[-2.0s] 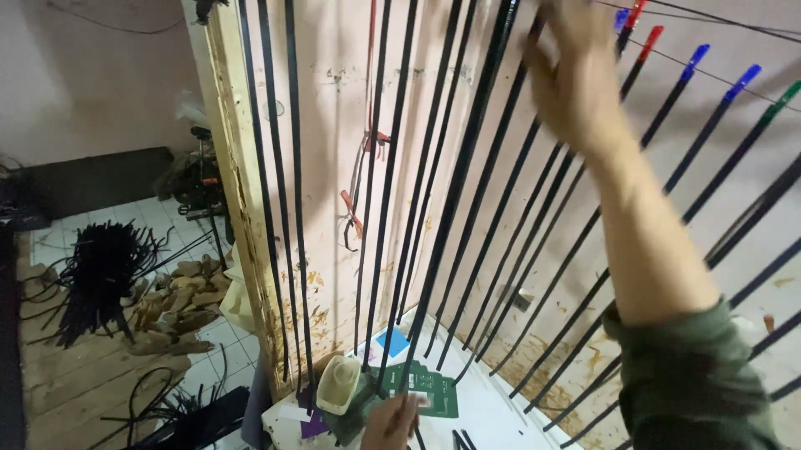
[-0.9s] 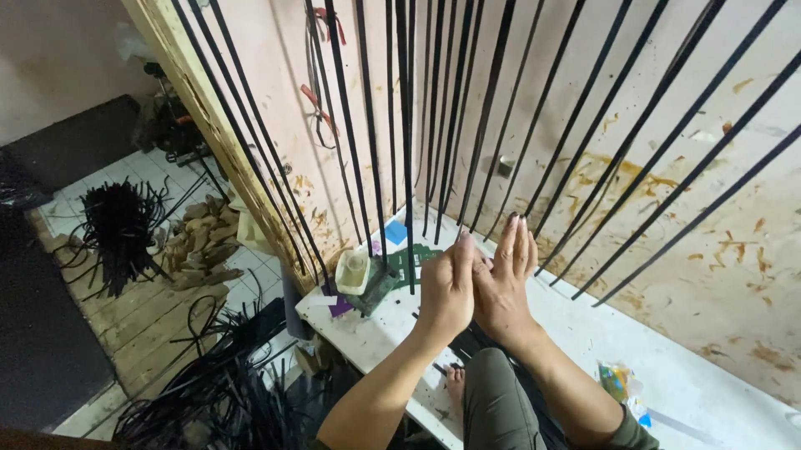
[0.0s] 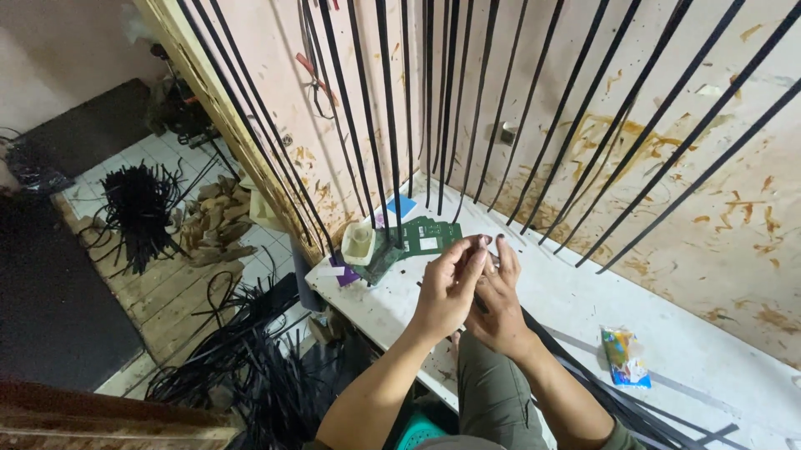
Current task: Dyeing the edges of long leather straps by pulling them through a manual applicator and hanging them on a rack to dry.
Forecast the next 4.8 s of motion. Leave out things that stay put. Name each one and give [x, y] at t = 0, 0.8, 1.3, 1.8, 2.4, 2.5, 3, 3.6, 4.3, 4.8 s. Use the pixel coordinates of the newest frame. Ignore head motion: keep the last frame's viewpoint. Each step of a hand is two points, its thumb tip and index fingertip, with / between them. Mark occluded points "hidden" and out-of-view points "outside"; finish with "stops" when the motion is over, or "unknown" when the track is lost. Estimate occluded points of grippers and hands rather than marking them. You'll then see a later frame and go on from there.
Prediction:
long black leather strap: hidden hidden hidden hidden hidden hidden hidden hidden [659, 449] outside
left hand: [486, 255]/[491, 239] [470, 293]/[483, 295] [497, 335]/[498, 300] [515, 394]/[509, 401] outside outside outside outside outside outside
right hand: [456, 293]/[456, 263] [449, 345]/[444, 308] [493, 313]/[495, 354] [528, 361]/[522, 380] outside outside outside outside outside outside

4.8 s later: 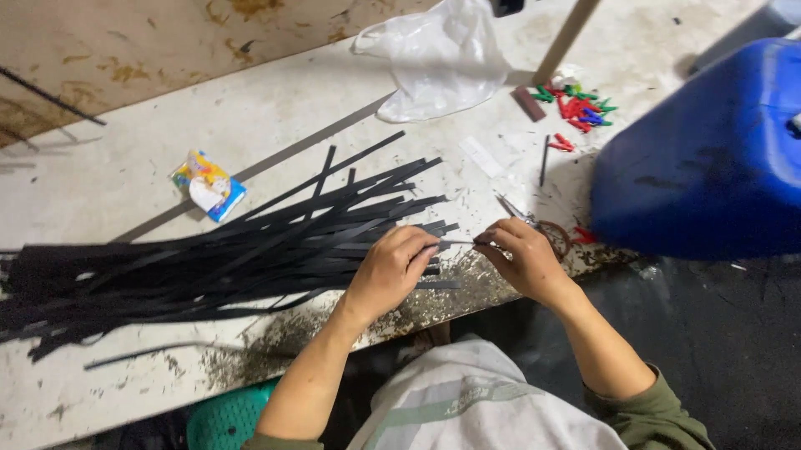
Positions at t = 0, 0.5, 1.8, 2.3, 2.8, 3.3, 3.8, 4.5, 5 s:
long black leather strap: [250, 275] [349, 324] outside outside outside outside outside [761, 216] [763, 216]
left hand: [435, 253]/[439, 247] [527, 272]/[538, 254] outside outside outside outside outside outside outside
right hand: [478, 248]/[478, 247] [567, 260]/[570, 265] outside outside outside outside outside outside outside

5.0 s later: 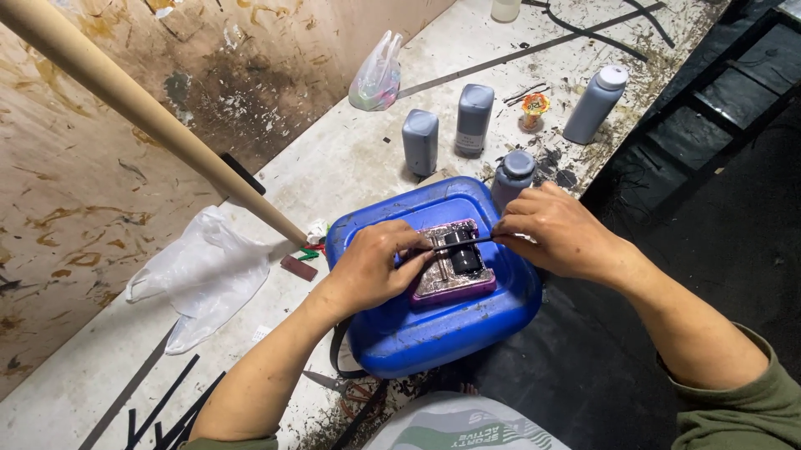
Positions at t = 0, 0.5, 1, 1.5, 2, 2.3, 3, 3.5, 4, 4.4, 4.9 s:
long black leather strap: [373, 397] [374, 392] [362, 395] [345, 388] [344, 368] [339, 351] [344, 326] [405, 255] [421, 249] [423, 248] [429, 248]
left hand: [426, 257]/[429, 250] [436, 254]/[440, 247] [442, 251]/[441, 253] [442, 249]/[440, 251] [443, 250]/[442, 251] [445, 250]/[443, 252] [448, 251]/[446, 252] [450, 248]/[450, 248] [451, 250]/[450, 251] [452, 251]/[450, 252] [449, 248]/[444, 252]
right hand: [498, 240]/[506, 238] [529, 234]/[534, 231] [566, 223]/[567, 217] [611, 216]/[608, 212] [650, 215]/[647, 207] [669, 207]/[670, 202] [716, 192]/[722, 191] [730, 194]/[732, 191] [710, 229]/[710, 223] [703, 234]/[707, 229] [651, 209]/[664, 194]

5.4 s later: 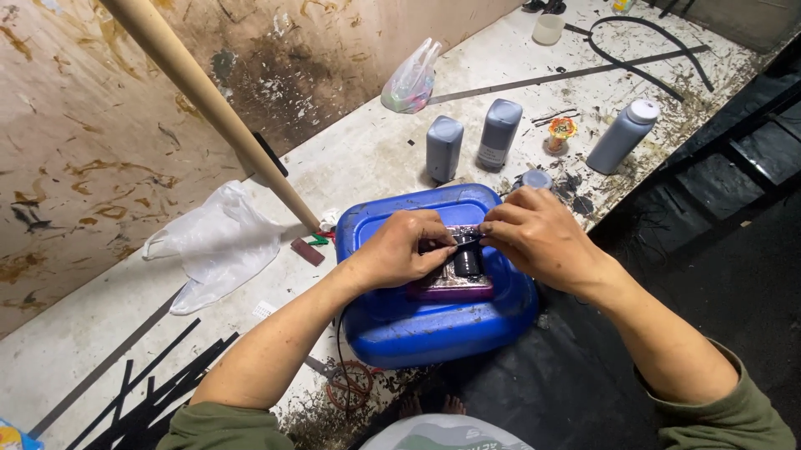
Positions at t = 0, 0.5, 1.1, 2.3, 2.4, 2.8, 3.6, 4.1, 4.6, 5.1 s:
long black leather strap: [432, 246] [461, 248] [524, 246] [606, 268] [603, 268] [534, 278] [529, 315] [574, 301] [629, 303] [634, 309]
right hand: [481, 235]/[484, 235] [498, 239]/[515, 243] [584, 244]/[593, 244] [663, 292]/[666, 285] [649, 299]/[652, 290] [589, 275]/[595, 260] [489, 240]/[500, 248] [556, 247]/[562, 245] [608, 256]/[614, 255] [623, 276]/[627, 270]

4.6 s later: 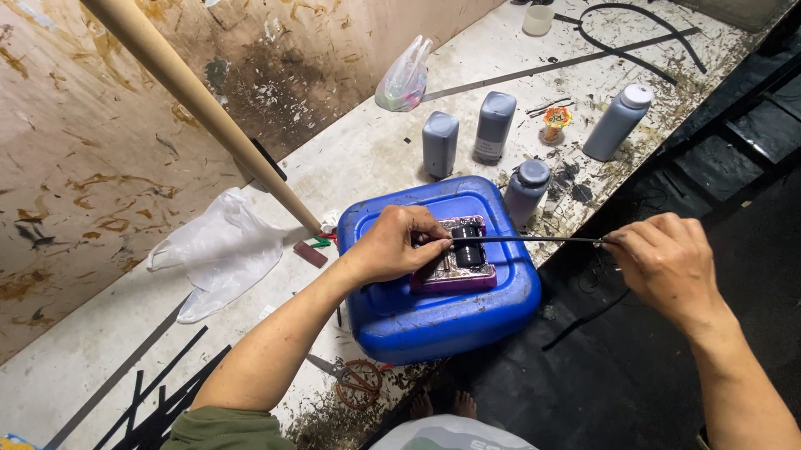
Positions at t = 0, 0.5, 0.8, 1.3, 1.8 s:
long black leather strap: [628, 285] [634, 291] [542, 291] [529, 307] [556, 298]
right hand: [606, 240]/[612, 239] [623, 260]/[626, 253] [550, 254]/[557, 233] [482, 232]/[488, 238] [528, 230]/[527, 234]

